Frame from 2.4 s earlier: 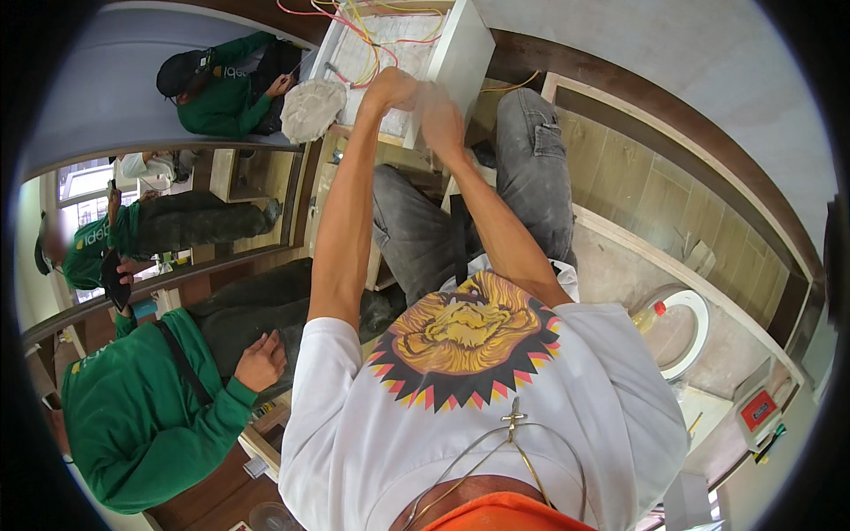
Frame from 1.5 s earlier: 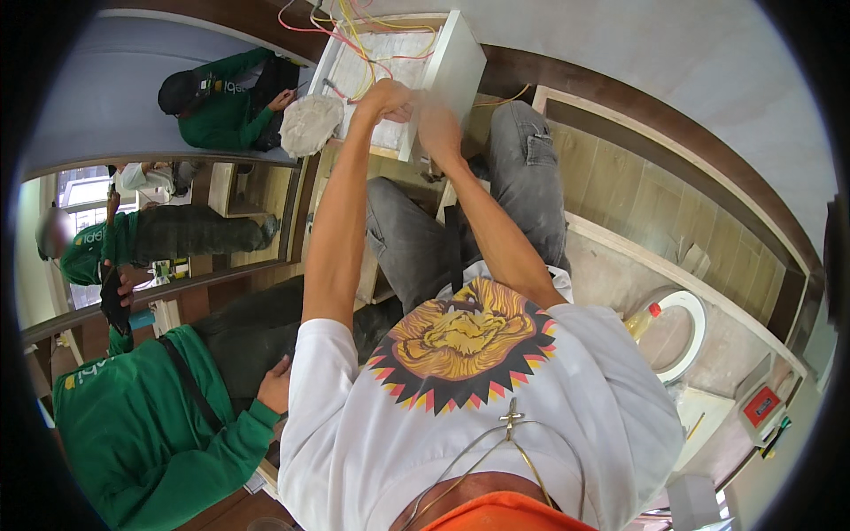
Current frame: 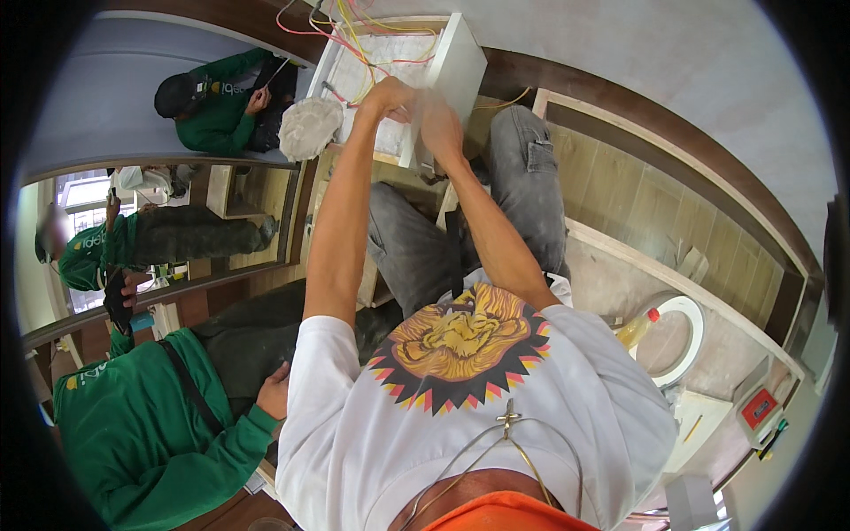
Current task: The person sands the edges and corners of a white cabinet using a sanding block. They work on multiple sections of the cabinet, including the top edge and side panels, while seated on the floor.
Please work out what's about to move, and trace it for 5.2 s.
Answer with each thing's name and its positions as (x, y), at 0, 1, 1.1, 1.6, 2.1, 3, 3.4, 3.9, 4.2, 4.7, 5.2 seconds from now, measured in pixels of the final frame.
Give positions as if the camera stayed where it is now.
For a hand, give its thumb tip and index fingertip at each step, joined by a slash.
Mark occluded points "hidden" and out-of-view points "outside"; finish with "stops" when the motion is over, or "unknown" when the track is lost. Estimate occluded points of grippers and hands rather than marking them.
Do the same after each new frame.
wooden sanding block with dark sandpaper: hidden hidden hidden hidden hidden hidden (434, 148) (434, 149) (445, 147) (473, 134) (464, 138)
left hand: (430, 94)/(415, 104) (414, 100)/(398, 103) (442, 86)/(427, 96) (408, 98)/(394, 103) (428, 87)/(411, 98) (432, 83)/(416, 96) (417, 88)/(399, 98) (419, 94)/(399, 102) (435, 80)/(416, 97) (437, 90)/(420, 86) (431, 94)/(413, 91)
right hand: (424, 101)/(435, 93) (417, 96)/(426, 91) (438, 91)/(447, 86) (413, 95)/(419, 91) (424, 93)/(431, 88) (426, 92)/(435, 82) (417, 87)/(424, 80) (420, 88)/(431, 79) (431, 86)/(442, 77) (468, 102)/(468, 95) (467, 103)/(455, 114)

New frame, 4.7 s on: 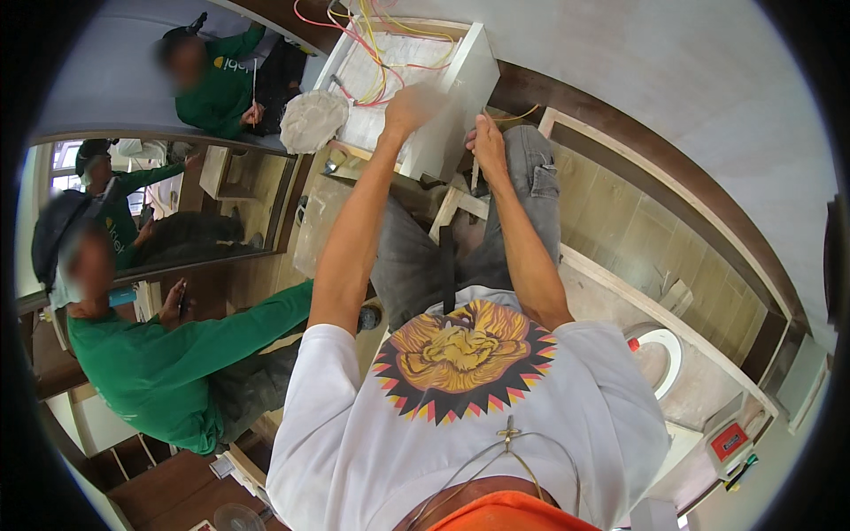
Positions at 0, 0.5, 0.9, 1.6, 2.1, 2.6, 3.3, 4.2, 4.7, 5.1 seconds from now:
wooden sanding block with dark sandpaper: (477, 149) (468, 152) (473, 152) (483, 151) (457, 124) (449, 97) (445, 99) (446, 104) (445, 101) (448, 96)
left hand: (447, 101)/(430, 94) (440, 104)/(422, 98) (428, 125)/(410, 121) (429, 138)/(419, 134) (444, 99)/(441, 105) (444, 86)/(434, 107) (446, 84)/(436, 97) (446, 88)/(432, 102) stops
right hand: (476, 116)/(477, 108) (475, 117)/(461, 127) (478, 119)/(464, 127) (485, 122)/(480, 124) (451, 107)/(467, 101) (444, 98)/(456, 93) (440, 97)/(456, 94) (448, 105)/(455, 99) stops

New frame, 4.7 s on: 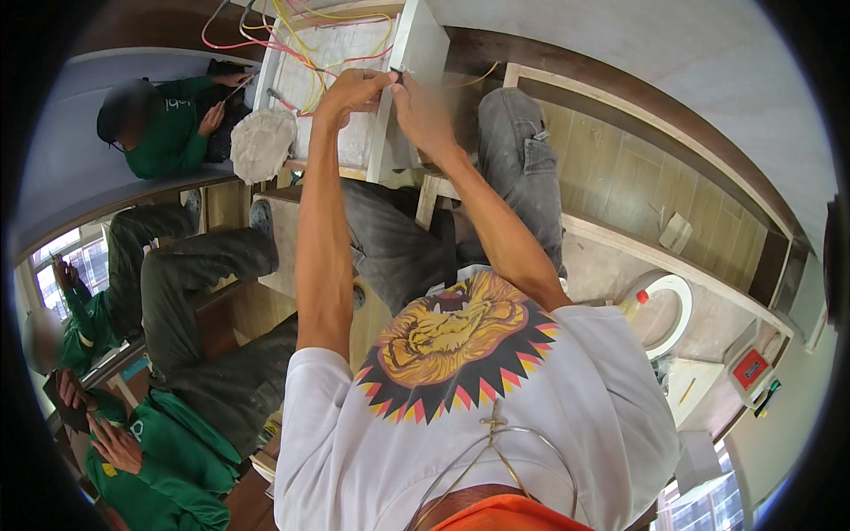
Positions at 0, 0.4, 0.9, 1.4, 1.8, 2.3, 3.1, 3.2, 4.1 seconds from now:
wooden sanding block with dark sandpaper: (397, 82) (400, 76) (399, 69) (400, 63) (405, 61) (404, 57) (406, 52) (406, 50) hidden
left hand: (398, 71)/(384, 85) (398, 69)/(383, 87) (397, 64)/(378, 89) (398, 55)/(385, 74) (408, 55)/(385, 73) (406, 50)/(384, 74) (408, 44)/(381, 68) (409, 42)/(379, 65) (409, 31)/(386, 62)
right hand: (400, 85)/(407, 76) (400, 81)/(405, 76) (398, 76)/(402, 74) (398, 69)/(402, 68) (402, 65)/(406, 66) (401, 62)/(407, 59) (399, 56)/(403, 55) (402, 54)/(405, 54) (403, 49)/(406, 49)

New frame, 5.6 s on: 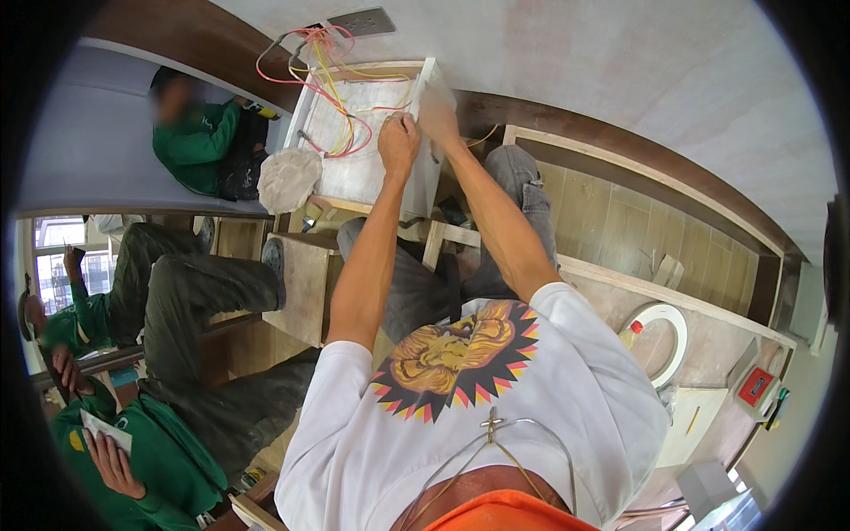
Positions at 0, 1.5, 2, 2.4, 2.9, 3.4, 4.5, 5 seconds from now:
wooden sanding block with dark sandpaper: (436, 146) (445, 143) hidden hidden hidden hidden (437, 108) (461, 146)
left hand: (408, 116)/(405, 121) (415, 119)/(407, 117) (416, 109)/(409, 112) (414, 112)/(410, 112) (415, 109)/(410, 109) (413, 110)/(408, 111) (413, 112)/(409, 113) (428, 102)/(422, 92)
right hand: (420, 97)/(424, 96) (440, 122)/(446, 110) (426, 95)/(430, 88) (428, 93)/(430, 86) (427, 89)/(429, 86) (427, 87)/(428, 87) (433, 87)/(437, 81) (464, 118)/(456, 115)

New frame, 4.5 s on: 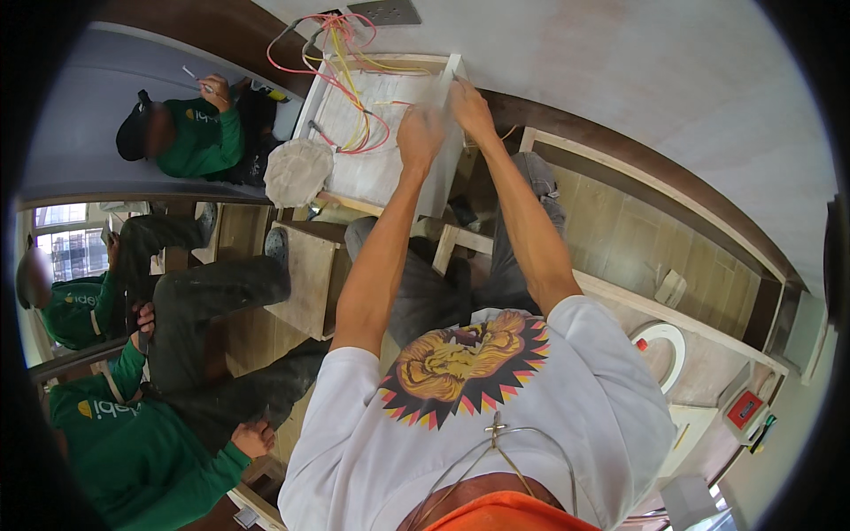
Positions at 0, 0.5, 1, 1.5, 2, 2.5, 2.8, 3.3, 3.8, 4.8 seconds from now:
wooden sanding block with dark sandpaper: (460, 106) (480, 146) (479, 149) (448, 138) (451, 131) (449, 135) (450, 131) (447, 129) (452, 126) (449, 122)
left hand: (435, 109)/(429, 109) (452, 100)/(445, 89) (451, 73)/(437, 65) (442, 93)/(432, 99) (441, 90)/(434, 94) (440, 88)/(434, 90) (441, 88)/(432, 90) (436, 84)/(430, 87) (442, 81)/(435, 84) (438, 74)/(428, 77)
right hand: (457, 84)/(460, 77) (486, 118)/(477, 114) (481, 116)/(478, 111) (441, 106)/(448, 94) (445, 97)/(446, 92) (444, 96)/(446, 89) (445, 93)/(446, 85) (442, 91)/(444, 82) (448, 85)/(449, 78) (441, 82)/(444, 77)

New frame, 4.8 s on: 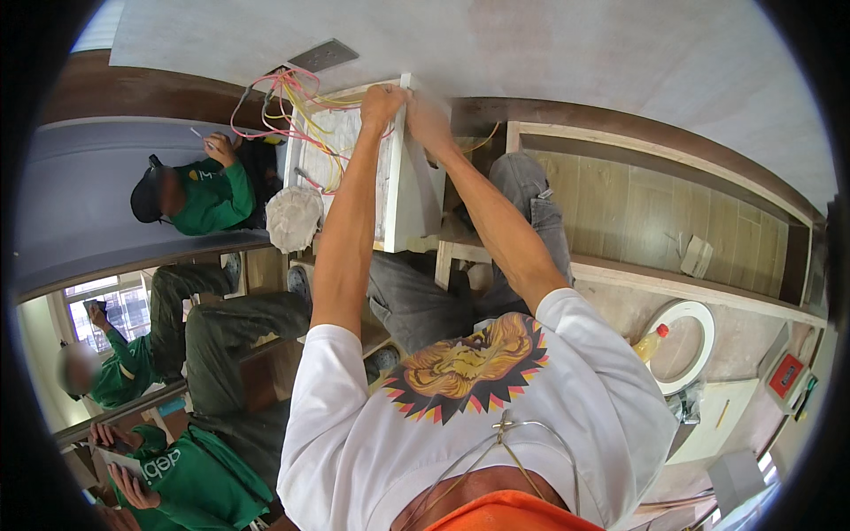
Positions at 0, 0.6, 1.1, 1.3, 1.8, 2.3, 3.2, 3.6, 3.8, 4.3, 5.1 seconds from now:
wooden sanding block with dark sandpaper: (425, 138) (429, 137) (429, 135) (432, 128) (430, 129) (430, 130) (463, 148) (464, 97) (403, 43) (399, 57) (468, 184)
left hand: (404, 94)/(397, 98) (412, 87)/(405, 92) (407, 86)/(405, 89) (409, 83)/(405, 86) (410, 80)/(406, 85) (409, 82)/(407, 85) (420, 92)/(411, 79) (424, 128)/(424, 110) (416, 137)/(421, 119) (414, 131)/(418, 117) (403, 134)/(399, 123)
right hand: (407, 102)/(410, 95) (411, 96)/(413, 94) (411, 92)/(414, 90) (412, 90)/(415, 87) (411, 89)/(417, 86) (414, 87)/(418, 88) (460, 118)/(454, 125) (456, 90)/(454, 86) (394, 40)/(390, 35) (388, 57)/(389, 60) (464, 166)/(458, 166)

